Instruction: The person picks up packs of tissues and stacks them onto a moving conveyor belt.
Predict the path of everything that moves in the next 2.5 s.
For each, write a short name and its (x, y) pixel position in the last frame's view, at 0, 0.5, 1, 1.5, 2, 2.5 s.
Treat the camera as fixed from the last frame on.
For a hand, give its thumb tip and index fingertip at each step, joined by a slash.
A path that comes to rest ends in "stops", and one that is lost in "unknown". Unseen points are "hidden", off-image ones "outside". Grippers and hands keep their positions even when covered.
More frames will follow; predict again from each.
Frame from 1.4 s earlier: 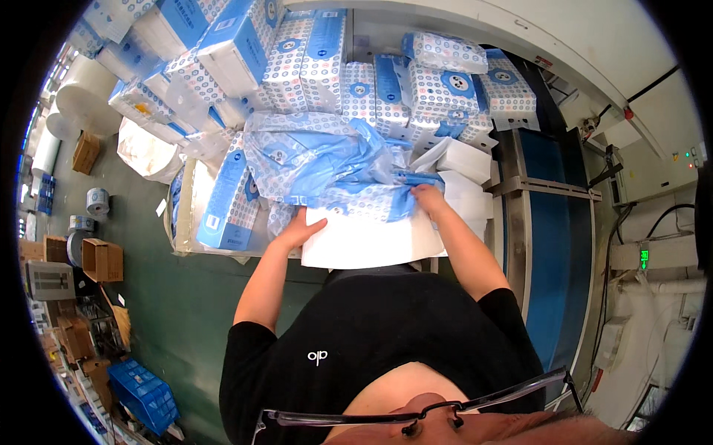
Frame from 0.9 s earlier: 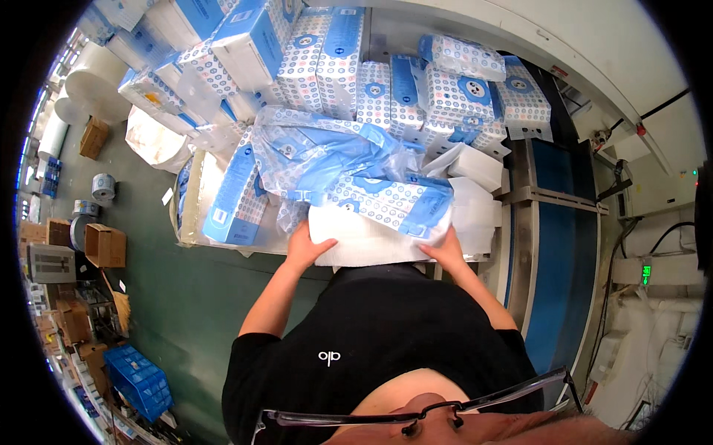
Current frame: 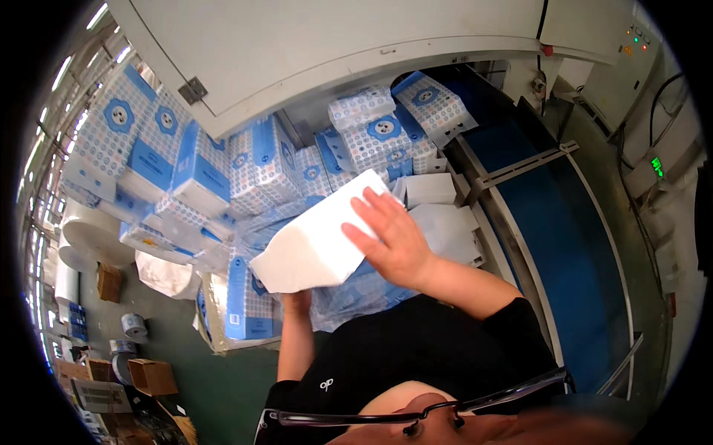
white tissue stack: (325, 236) (367, 222) (488, 184) (571, 222) (572, 267) (594, 305)
left hand: (288, 266)/(290, 247) (312, 225)/(328, 206) (381, 183)/(388, 169) (539, 220)/(525, 180) (551, 266)/(542, 280) (412, 294)/(412, 257)
right hand: (371, 243)/(347, 226) (391, 243)/(371, 241) (500, 213)/(506, 192) (582, 241)/(587, 237) (583, 251)/(593, 248) (560, 268)/(574, 256)

